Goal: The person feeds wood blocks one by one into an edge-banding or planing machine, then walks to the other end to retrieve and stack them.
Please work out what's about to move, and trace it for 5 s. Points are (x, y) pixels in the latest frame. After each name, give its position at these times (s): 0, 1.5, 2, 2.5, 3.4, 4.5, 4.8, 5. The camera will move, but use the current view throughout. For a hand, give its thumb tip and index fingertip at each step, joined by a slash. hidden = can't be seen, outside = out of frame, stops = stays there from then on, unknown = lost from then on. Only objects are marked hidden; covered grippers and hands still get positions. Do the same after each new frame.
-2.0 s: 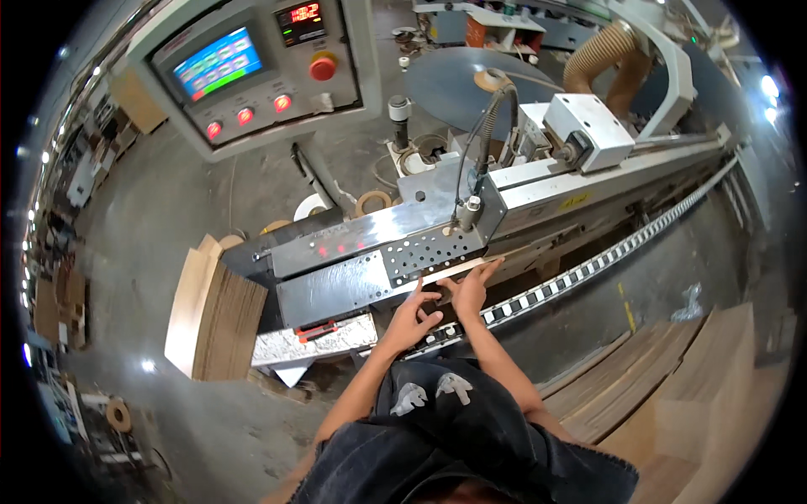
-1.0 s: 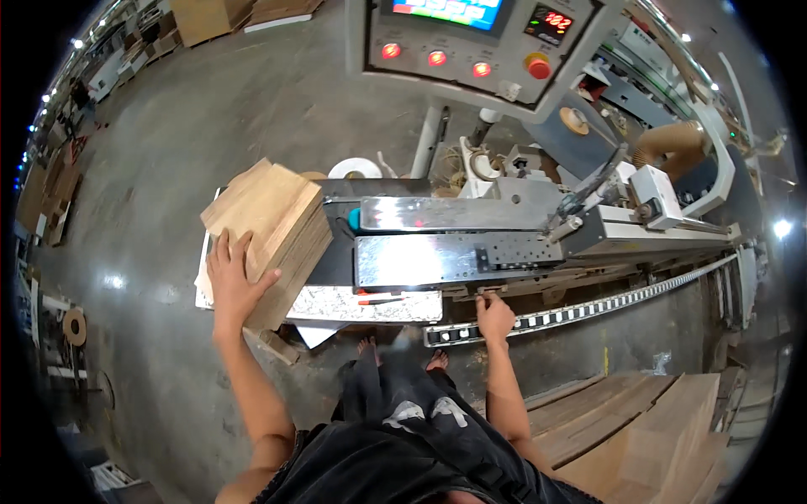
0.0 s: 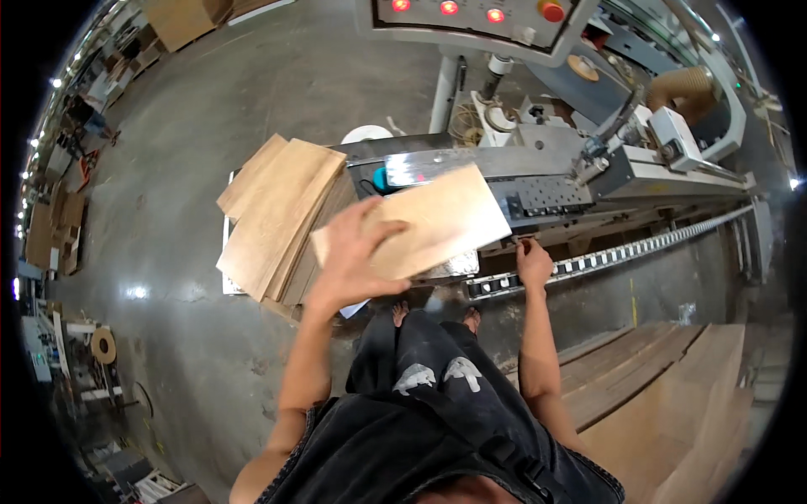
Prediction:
light wood board: (416, 227) (477, 206) (498, 211) (536, 220) hidden hidden hidden hidden
light wood board: (280, 217) (280, 217) (280, 217) (280, 217) (285, 201) (445, 227) (460, 213) (462, 209)
left hand: (401, 280)/(401, 224) (450, 235)/(440, 210) (450, 257)/(435, 229) (460, 253)/(439, 222) (308, 239)/(268, 213) (434, 264)/(426, 221) (450, 249)/(446, 209) (451, 244)/(448, 207)
right hand: (521, 243)/(526, 243) (441, 245)/(490, 230) (474, 235)/(522, 229) (516, 224)/(556, 217) (508, 239)/(525, 230) (511, 245)/(519, 243) (507, 249)/(518, 244) (468, 256)/(500, 241)

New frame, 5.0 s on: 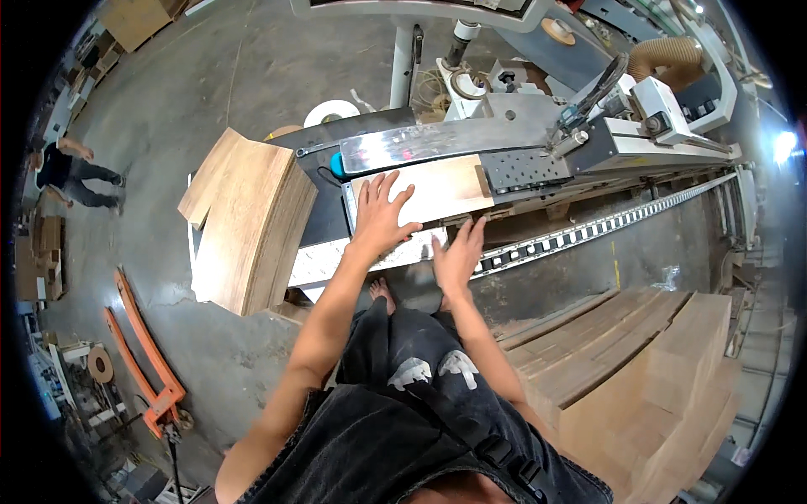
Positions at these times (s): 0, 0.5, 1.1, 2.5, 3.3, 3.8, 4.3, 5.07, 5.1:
light wood board: (425, 192) (425, 190) (456, 185) hidden hidden hidden hidden hidden hidden
light wood board: (242, 224) (242, 224) (242, 224) (242, 224) (235, 219) (376, 212) (429, 205) (432, 188) (432, 184)
left hand: (418, 228)/(411, 190) (415, 222)/(407, 186) (412, 225)/(394, 192) (371, 200)/(345, 171) (256, 259)/(218, 232) (356, 272)/(335, 223) (415, 246)/(408, 204) (416, 217)/(410, 186) (414, 218)/(407, 189)
right hand: (437, 238)/(471, 220) (391, 240)/(438, 214) (420, 220)/(471, 209) (493, 213)/(508, 204) (486, 218)/(490, 215) (371, 456)/(331, 470) (396, 464)/(349, 472) (403, 233)/(451, 212) (403, 231)/(451, 211)

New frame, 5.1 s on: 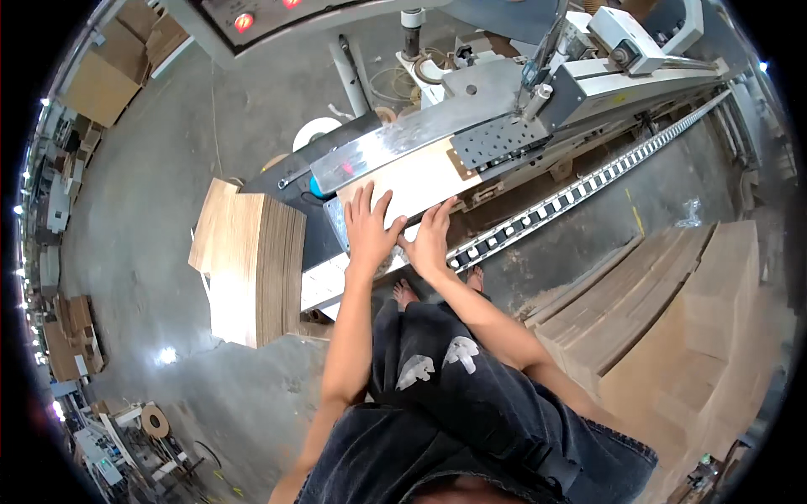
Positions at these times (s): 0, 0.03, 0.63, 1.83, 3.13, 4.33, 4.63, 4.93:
light wood board: (410, 185) (409, 182) (439, 174) (546, 150) hidden hidden hidden hidden
left hand: (403, 217)/(389, 189) (401, 219)/(387, 192) (405, 235)/(388, 207) (421, 227)/(397, 201) (566, 300)/(558, 297) (601, 275)/(599, 284) (603, 288)/(600, 295) (572, 292)/(571, 295)
right hand: (397, 236)/(438, 203) (396, 233)/(438, 202) (421, 210)/(476, 185) (502, 179)/(522, 163) (571, 293)/(567, 291) (600, 334)/(596, 335) (572, 336)/(570, 340) (535, 364)/(535, 363)

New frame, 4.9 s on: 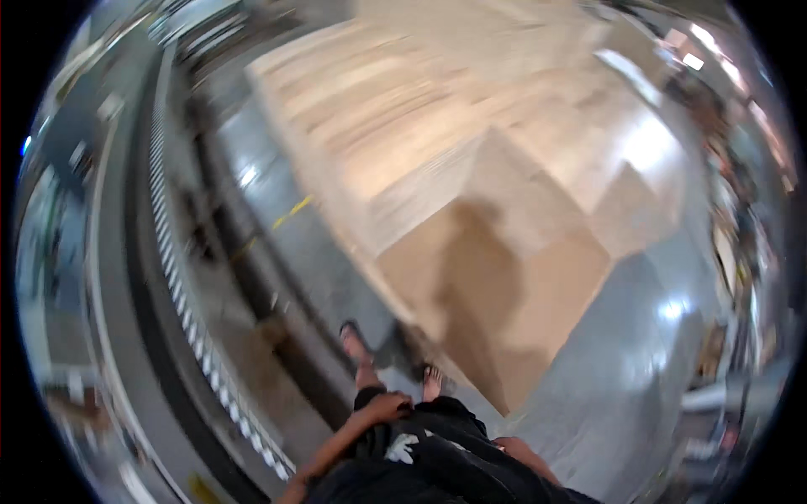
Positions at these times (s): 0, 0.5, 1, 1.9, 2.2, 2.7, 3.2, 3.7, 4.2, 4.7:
left hand: (405, 417)/(408, 412) (429, 468)/(426, 463) outside outside outside outside outside outside outside outside
right hand: (489, 452)/(487, 444) (511, 413)/(500, 409) (448, 484)/(435, 486) outside outside outside outside outside outside/(279, 489) outside

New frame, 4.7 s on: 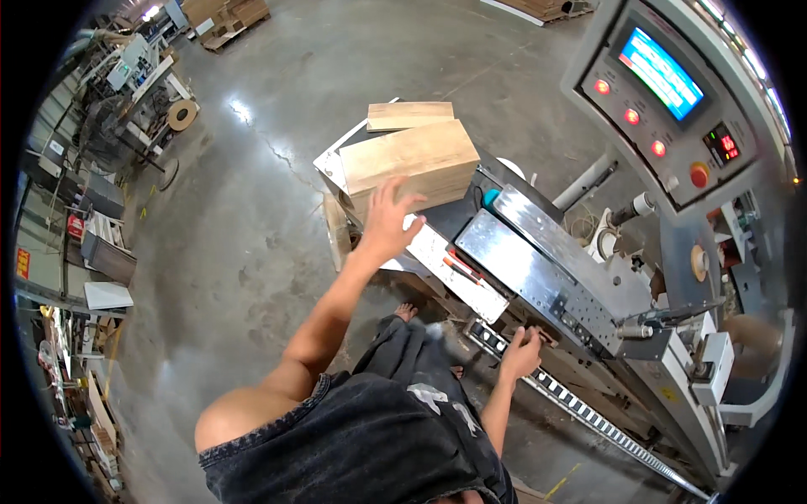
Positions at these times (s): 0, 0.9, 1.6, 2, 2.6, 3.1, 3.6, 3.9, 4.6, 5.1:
light wood board: (407, 154) (446, 168) (521, 277) (527, 273) (536, 282) (548, 300) (573, 343) (592, 359) hidden hidden
light wood board: hidden (423, 150) (423, 150) (423, 150) (423, 150) (423, 150) (423, 150) (423, 150) (415, 154) (444, 168)
left hand: (420, 221)/(422, 200) (405, 198)/(421, 155) (488, 290)/(518, 268) (496, 285)/(527, 266) (486, 276)/(500, 254) (490, 279)/(501, 250) (489, 287)/(493, 268) (475, 257)/(481, 236) (392, 198)/(392, 147) (404, 209)/(429, 155)
right hand: (524, 329)/(533, 330) (528, 335)/(531, 339) (522, 335)/(525, 338) (491, 295)/(530, 306) (494, 283)/(540, 302) (526, 308)/(553, 323) (568, 342)/(582, 359) (571, 352)/(573, 364) (541, 343)/(541, 350) (544, 344)/(545, 348)

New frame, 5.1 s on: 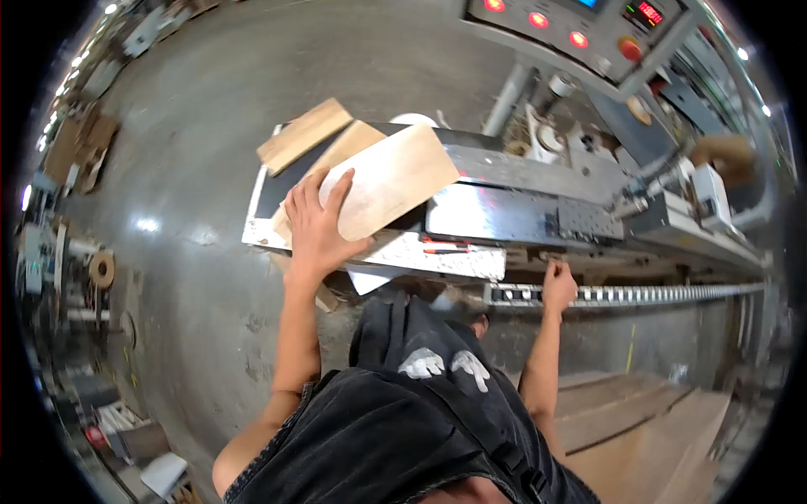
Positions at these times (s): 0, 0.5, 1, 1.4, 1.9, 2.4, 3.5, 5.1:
light wood board: (385, 180) (488, 224) (486, 224) (494, 210) (495, 212) (513, 216) (595, 240) hidden
light wood board: (338, 151) (338, 151) (338, 151) (338, 151) (338, 151) (338, 151) (338, 151) (442, 229)
left hand: (363, 238)/(355, 172) (460, 262)/(471, 205) (461, 258)/(468, 204) (465, 239)/(476, 206) (455, 248)/(453, 222) (439, 264)/(439, 239) (526, 275)/(529, 253) (419, 263)/(429, 218)
right hand: (555, 263)/(556, 265) (481, 274)/(486, 246) (545, 268)/(567, 253) (598, 322)/(578, 300) (460, 247)/(509, 245) (478, 237)/(528, 245) (582, 241)/(604, 252) (537, 259)/(543, 258)

